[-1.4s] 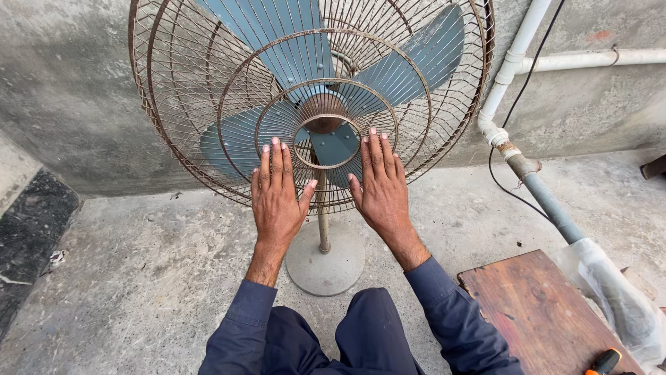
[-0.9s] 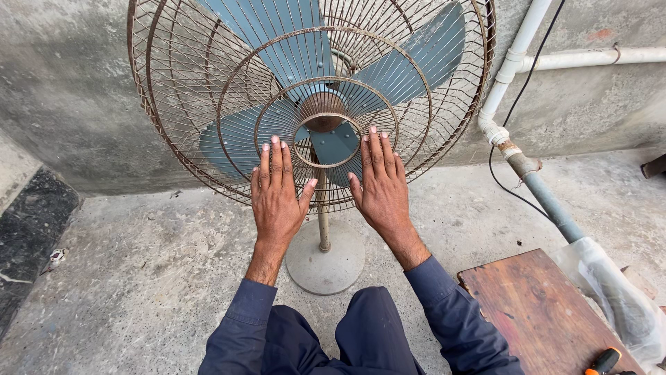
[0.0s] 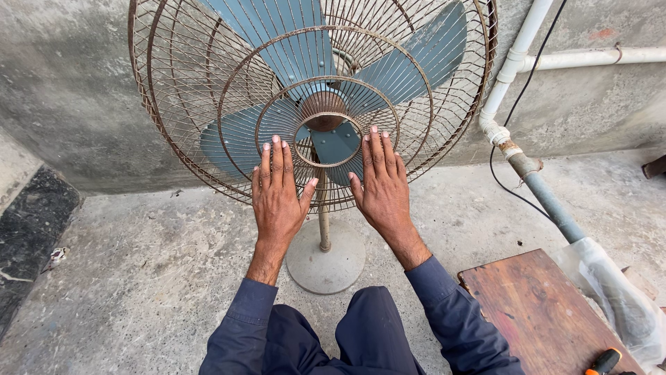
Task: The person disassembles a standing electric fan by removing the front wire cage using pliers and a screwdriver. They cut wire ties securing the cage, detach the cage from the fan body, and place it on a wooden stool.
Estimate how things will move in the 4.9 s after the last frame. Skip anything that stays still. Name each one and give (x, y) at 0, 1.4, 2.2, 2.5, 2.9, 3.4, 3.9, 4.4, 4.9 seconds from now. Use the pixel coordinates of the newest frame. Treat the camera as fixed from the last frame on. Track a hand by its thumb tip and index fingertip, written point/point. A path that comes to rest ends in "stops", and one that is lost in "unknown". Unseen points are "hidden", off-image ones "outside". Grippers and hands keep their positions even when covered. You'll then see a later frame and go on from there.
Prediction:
pedestal fan with wire cage and blue blades: (322, 103) (322, 103) (321, 97) (320, 99) (310, 95) (280, 92) (296, 90) (292, 91) (284, 85)
left hand: (317, 180)/(287, 145) (302, 148)/(258, 100) (297, 140)/(268, 103) (394, 161)/(394, 115) (390, 165)/(358, 115) (276, 147)/(191, 109) (289, 185)/(234, 125) (336, 168)/(237, 129) (146, 122)/(125, 99)
right hand: (351, 174)/(367, 139) (431, 87)/(493, 45) (460, 90)/(502, 60) (455, 94)/(499, 63) (450, 127)/(491, 107) (273, 235)/(270, 182) (285, 247)/(327, 172) (310, 246)/(321, 189) (384, 108)/(412, 70)

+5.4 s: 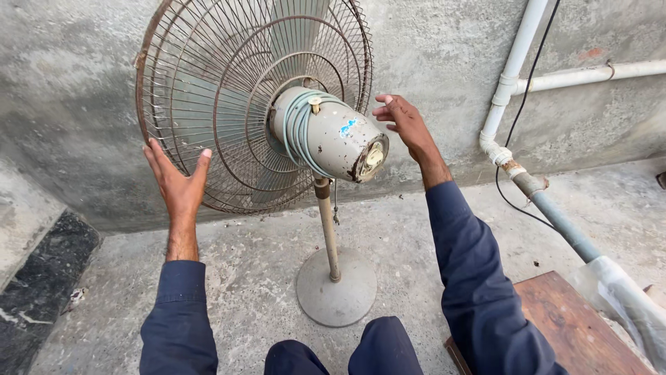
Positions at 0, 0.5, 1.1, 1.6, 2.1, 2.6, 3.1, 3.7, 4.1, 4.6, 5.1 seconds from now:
pedestal fan with wire cage and blue blades: (289, 115) (288, 107) (281, 103) (292, 101) (296, 106) stops
grey-green power cord: (298, 127) (298, 127) (281, 87) (288, 80) (299, 198) (325, 191) (274, 198) (319, 241) (269, 201) (293, 203) (292, 190)
left hand: (208, 154)/(147, 138) (223, 154)/(166, 138) (228, 158)/(178, 138) (326, 159)/(289, 110) (280, 178)/(291, 179) (308, 161)/(322, 167) (262, 152)/(272, 153) (356, 247)/(364, 255) (273, 157)/(280, 162) (309, 208)/(315, 203) (311, 201)/(318, 198)
right hand: (388, 100)/(379, 100) (363, 153)/(353, 150) (342, 156)/(338, 155) (357, 140)/(349, 124) (370, 195)/(359, 198) (367, 136)/(364, 135) (318, 231)/(305, 217) (385, 157)/(379, 150) (348, 104)/(333, 90) (364, 179)/(366, 187) (426, 120)/(414, 110)

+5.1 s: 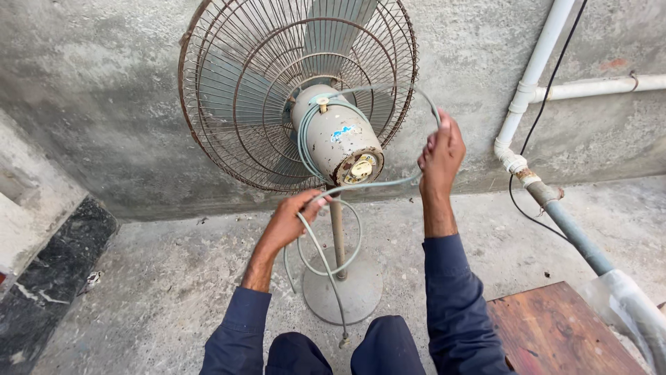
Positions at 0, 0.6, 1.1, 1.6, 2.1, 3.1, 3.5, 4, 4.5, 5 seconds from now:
grey-green power cord: (325, 214) (295, 229) (311, 248) (294, 233) (286, 232) (301, 244) (313, 240) (318, 240) (331, 227) (362, 233)
left hand: (324, 203)/(331, 200) (296, 199)/(304, 189) (317, 211)/(320, 225) (293, 196)/(305, 209) (292, 196)/(304, 200) (298, 212)/(308, 216) (322, 208)/(322, 203) (328, 198)/(324, 202) (340, 228)/(327, 202) (304, 214)/(304, 202)
right hand: (444, 129)/(433, 118) (321, 224)/(315, 213) (398, 163)/(386, 165) (358, 139)/(352, 121) (322, 252)/(322, 240) (300, 235)/(278, 222) (311, 294)/(335, 222) (321, 304)/(339, 242) (365, 240)/(359, 228) (381, 237)/(384, 176)

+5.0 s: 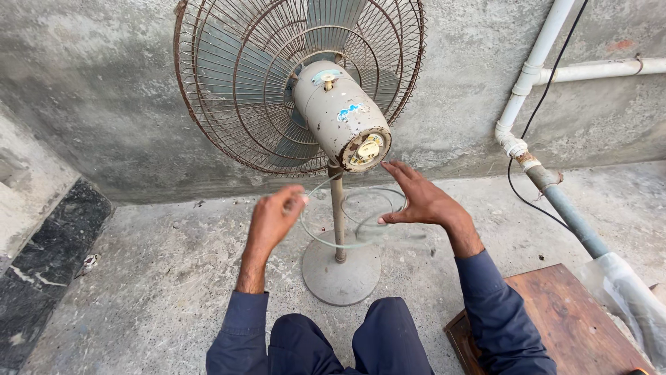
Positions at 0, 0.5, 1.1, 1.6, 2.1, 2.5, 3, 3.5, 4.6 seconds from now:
pedestal fan with wire cage and blue blades: (318, 90) (318, 89) (310, 97) (303, 102) (288, 103) (299, 105) (309, 116) (328, 120) (341, 120)
grey-green power cord: (364, 219) (375, 253) stops
left hand: (302, 201)/(302, 189) (287, 120)/(264, 59) (258, 113)/(228, 52) (278, 135)/(224, 78) (252, 145)/(222, 77) (270, 153)/(249, 97) (335, 183)/(331, 141) (344, 204)/(351, 167) (381, 209)/(377, 165)
right hand: (381, 224)/(384, 162) (329, 175)/(326, 118) (396, 146)/(390, 104) (333, 187)/(355, 125) (248, 226)/(293, 155) (317, 228)/(353, 156) (470, 167)/(470, 144) (392, 182)/(398, 152) (385, 198)/(398, 157)

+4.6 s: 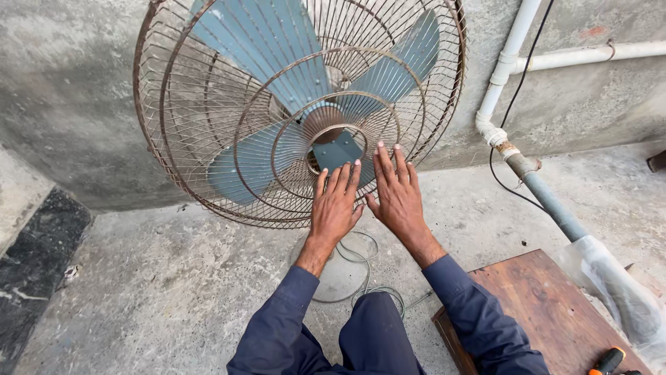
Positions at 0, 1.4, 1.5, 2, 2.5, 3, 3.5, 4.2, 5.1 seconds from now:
dark-handled pliers: hidden outside outside outside outside outside outside (645, 356) outside
black and orange screwdriver: (606, 365) (606, 365) (606, 365) (606, 365) (606, 365) (613, 361) (625, 350) (630, 346) outside
left hand: (363, 206)/(357, 162) (542, 329)/(569, 286) (561, 352)/(593, 310) outside/(627, 363) outside/(614, 363) outside/(612, 363) outside/(588, 353) (535, 363)/(553, 321) (539, 367)/(557, 321)
right hand: (367, 195)/(377, 152) (550, 330)/(602, 305) (575, 352)/(630, 331) outside outside outside outside (593, 353)/(614, 364) outside

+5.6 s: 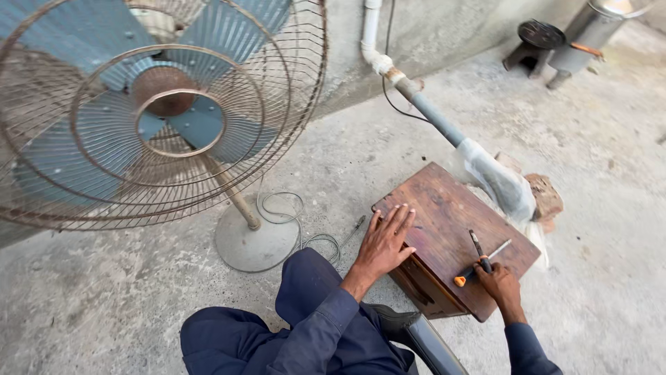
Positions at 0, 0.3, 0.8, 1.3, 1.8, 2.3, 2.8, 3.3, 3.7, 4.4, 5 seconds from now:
pedestal fan with wire cage and blue blades: (161, 85) (161, 85) (161, 85) (161, 85) (161, 85) (157, 89) (124, 101) (104, 102) (104, 102) (105, 107) (101, 110)
dark-handled pliers: (483, 257) (471, 251) (468, 249) (431, 210) (280, 143) (257, 139) (300, 178) (315, 186) (317, 182) stops
black and orange screwdriver: (480, 265) (470, 256) (435, 258) stops
left hand: (416, 253)/(413, 212) (414, 250)/(411, 210) (410, 244)/(407, 207) (356, 215)/(342, 174) (244, 161)/(197, 125) (237, 126)/(216, 112) (187, 149)/(181, 157) (199, 155)/(122, 144) (282, 143)/(266, 106) (286, 131)/(243, 97) (279, 125)/(240, 100)
right hand: (473, 262)/(489, 270) (464, 261)/(481, 255) (461, 257)/(478, 252) (426, 220)/(441, 217) (277, 156)/(293, 141) (252, 150)/(263, 150) (300, 181)/(296, 186) (314, 187)/(302, 192) (321, 178)/(304, 182) (333, 172)/(315, 180) (332, 173)/(316, 182)

